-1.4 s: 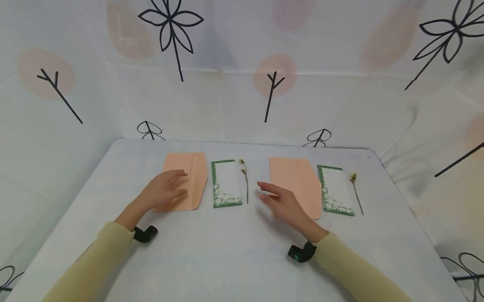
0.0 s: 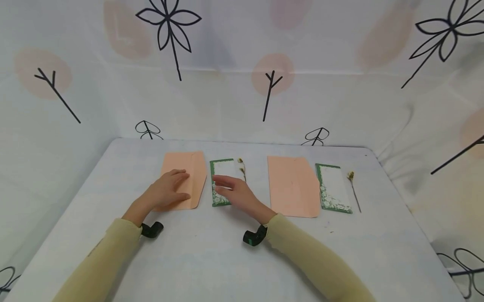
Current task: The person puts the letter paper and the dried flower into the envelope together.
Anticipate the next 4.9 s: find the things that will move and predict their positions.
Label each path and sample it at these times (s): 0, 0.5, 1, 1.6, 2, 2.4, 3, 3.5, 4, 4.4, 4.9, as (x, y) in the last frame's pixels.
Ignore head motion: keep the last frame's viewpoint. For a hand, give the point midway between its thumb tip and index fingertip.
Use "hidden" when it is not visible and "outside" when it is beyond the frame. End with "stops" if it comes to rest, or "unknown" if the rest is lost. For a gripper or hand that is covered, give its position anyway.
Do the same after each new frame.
left hand: (195, 185) (195, 185) (195, 185) (195, 185) (194, 185) (197, 181) (195, 178) stops
right hand: (220, 183) (208, 181) (200, 184) (199, 190) unknown

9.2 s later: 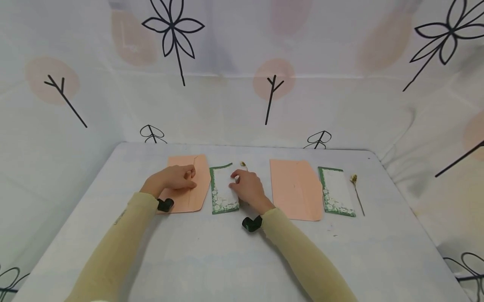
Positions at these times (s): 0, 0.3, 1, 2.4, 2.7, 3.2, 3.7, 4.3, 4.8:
green-bordered letter paper: (225, 188) (224, 188) (227, 186) (211, 175) (208, 178) (206, 181) (205, 179) (205, 181) (205, 183)
right hand: (237, 182) (236, 183) (240, 181) (224, 171) (221, 174) (218, 176) (218, 175) (217, 176) (217, 179)

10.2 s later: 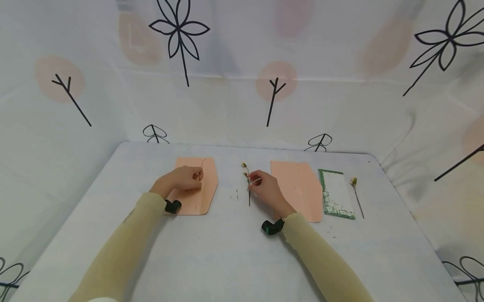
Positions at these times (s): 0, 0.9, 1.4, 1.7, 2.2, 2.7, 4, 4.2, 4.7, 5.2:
dried flower with two buds: (249, 183) (244, 183) (245, 183) (246, 182) (246, 179) (243, 177) (223, 183) (218, 182) (207, 182) (202, 183)
right hand: (255, 182) (255, 183) (255, 185) (255, 185) (255, 182) (252, 179) (228, 185) (224, 184) (213, 184) (207, 184)

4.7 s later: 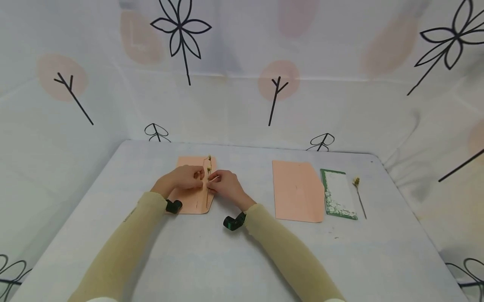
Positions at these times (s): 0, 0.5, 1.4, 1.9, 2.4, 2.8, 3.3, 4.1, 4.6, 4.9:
dried flower with two buds: (208, 181) (203, 182) (202, 182) (199, 182) (198, 185) (197, 186) hidden hidden hidden hidden
right hand: (214, 183) (209, 184) (208, 184) (207, 185) (204, 186) (204, 186) (203, 187) (206, 186) stops

